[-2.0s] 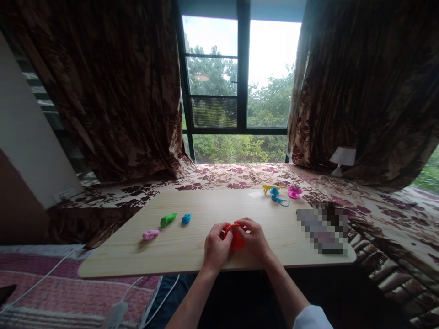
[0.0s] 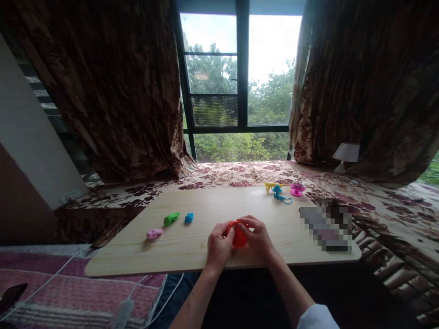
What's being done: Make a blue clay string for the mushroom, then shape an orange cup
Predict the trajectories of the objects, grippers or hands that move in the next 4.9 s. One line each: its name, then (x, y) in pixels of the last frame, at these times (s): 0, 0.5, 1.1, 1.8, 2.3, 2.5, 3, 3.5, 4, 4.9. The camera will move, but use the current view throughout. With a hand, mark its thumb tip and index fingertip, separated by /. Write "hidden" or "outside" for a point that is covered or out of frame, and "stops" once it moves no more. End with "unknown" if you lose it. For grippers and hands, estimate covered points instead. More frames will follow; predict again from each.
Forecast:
left hand: (234, 228)/(236, 223) (234, 229)/(235, 224) (233, 227)/(234, 222) (233, 228)/(235, 224) (233, 228)/(234, 223) (234, 229)/(236, 225) (235, 230)/(235, 226) (227, 218)/(242, 219) (228, 223)/(238, 221) (228, 223)/(239, 222)
right hand: (240, 225)/(236, 222) (241, 225)/(236, 224) (240, 225)/(235, 224) (239, 225)/(235, 224) (239, 225)/(235, 220) (240, 226)/(235, 225) (240, 225)/(236, 225) (242, 224)/(237, 213) (240, 238)/(236, 245) (237, 248)/(230, 242)

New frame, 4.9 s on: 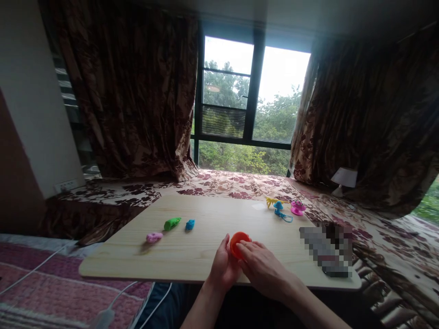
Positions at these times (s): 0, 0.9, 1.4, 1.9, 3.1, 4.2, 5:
right hand: (244, 260)/(237, 253) (236, 270)/(234, 253) (235, 269)/(234, 252) (231, 276)/(231, 253) (237, 279)/(236, 262) (233, 280)/(231, 252) (239, 275)/(230, 257)

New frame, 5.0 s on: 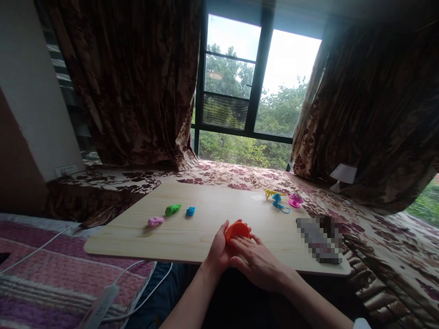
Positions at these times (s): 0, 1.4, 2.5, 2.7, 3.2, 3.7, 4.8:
left hand: (232, 222)/(243, 222) (241, 226)/(239, 218) (238, 226)/(238, 222) stops
right hand: (237, 259)/(229, 243) (243, 224)/(237, 221) (243, 227)/(238, 225) (243, 227)/(238, 227) (243, 228)/(238, 227) (242, 228)/(237, 228) (245, 224)/(240, 221)

